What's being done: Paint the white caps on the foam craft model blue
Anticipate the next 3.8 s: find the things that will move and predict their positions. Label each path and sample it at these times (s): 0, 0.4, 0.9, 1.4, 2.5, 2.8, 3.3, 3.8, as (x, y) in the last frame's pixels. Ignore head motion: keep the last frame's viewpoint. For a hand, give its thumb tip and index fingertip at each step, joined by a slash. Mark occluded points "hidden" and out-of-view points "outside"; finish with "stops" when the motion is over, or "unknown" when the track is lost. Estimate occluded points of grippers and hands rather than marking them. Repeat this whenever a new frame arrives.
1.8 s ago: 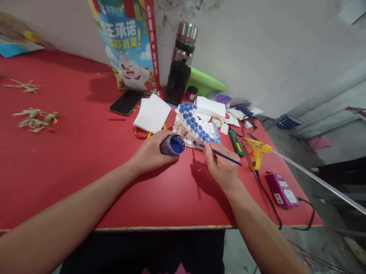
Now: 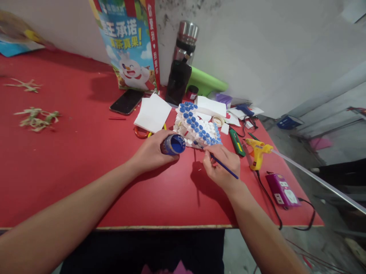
blue-handled paintbrush: (218, 161) (208, 167) (201, 169) (198, 166) (200, 165) (201, 165) stops
right hand: (209, 153)/(204, 153) (203, 154)/(198, 152) (199, 158)/(194, 151) (195, 155)/(193, 151) (196, 155)/(194, 151) (197, 155)/(195, 150) (197, 154)/(195, 150) (199, 155)/(196, 153)

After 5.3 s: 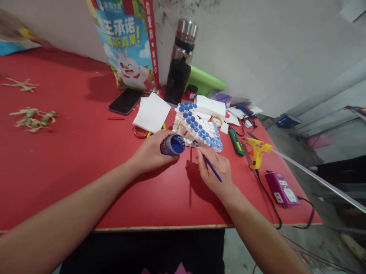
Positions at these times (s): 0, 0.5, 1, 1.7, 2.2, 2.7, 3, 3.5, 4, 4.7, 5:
blue-handled paintbrush: (209, 164) (212, 162) (222, 163) (221, 162) (222, 164) (217, 161) (218, 161) (220, 162) (222, 163) (223, 162) (219, 160)
right hand: (199, 153)/(195, 150) (203, 152)/(199, 151) (211, 154)/(205, 152) (209, 154)/(203, 153) (208, 155)/(202, 153) (205, 152)/(199, 149) (206, 153)/(199, 151) (206, 154)/(200, 152) (212, 154)/(206, 152) (209, 153)/(203, 152) (209, 152)/(203, 151)

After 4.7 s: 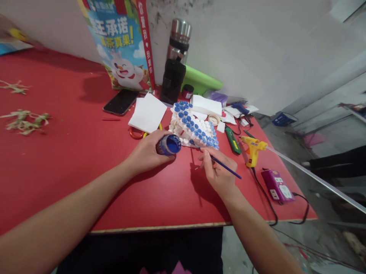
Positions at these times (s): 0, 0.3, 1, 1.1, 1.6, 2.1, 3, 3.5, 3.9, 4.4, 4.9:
small jar of blue paint: (169, 145) (169, 145) (165, 140) (162, 136) (162, 137) (164, 139) (163, 141) (163, 140) (164, 141) (166, 143) (166, 144)
blue-handled paintbrush: (218, 161) (214, 159) (237, 169) (236, 151) (229, 146) (226, 147) (244, 141) (237, 122) (224, 124) (213, 131) (208, 132)
left hand: (176, 156)/(174, 137) (176, 156)/(174, 136) (173, 149)/(170, 130) (170, 146)/(165, 128) (172, 145)/(164, 128) (173, 149)/(167, 131) (169, 148)/(165, 130) (168, 146)/(168, 131) (168, 146)/(170, 131) (170, 148)/(173, 135) (171, 149)/(174, 136)
right hand: (205, 153)/(199, 152) (205, 152)/(199, 151) (228, 152)/(222, 139) (230, 148)/(225, 135) (223, 145)/(221, 136) (220, 144)/(220, 136) (237, 134)/(232, 121) (233, 115)/(214, 120) (216, 120)/(208, 130) (195, 131)/(192, 140) (190, 132)/(189, 142)

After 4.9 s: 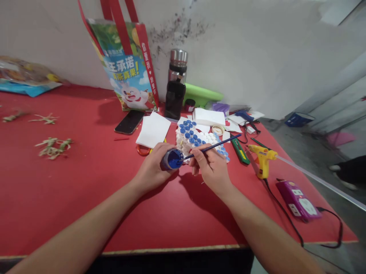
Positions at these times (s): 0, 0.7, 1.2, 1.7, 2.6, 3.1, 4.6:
small jar of blue paint: (172, 160) (173, 160) (171, 159) (170, 158) (166, 153) stops
blue-handled paintbrush: (210, 148) (210, 148) (212, 147) (216, 146) (296, 130) (270, 136) (229, 147)
left hand: (177, 164)/(179, 151) (176, 165)/(178, 152) (176, 165)/(178, 151) (176, 163)/(176, 149) (176, 159)/(170, 144) stops
right hand: (193, 150)/(193, 158) (193, 149)/(192, 156) (196, 147)/(196, 157) (202, 145)/(201, 154) (281, 120)/(266, 132) (254, 132)/(246, 138) (214, 146)/(212, 154)

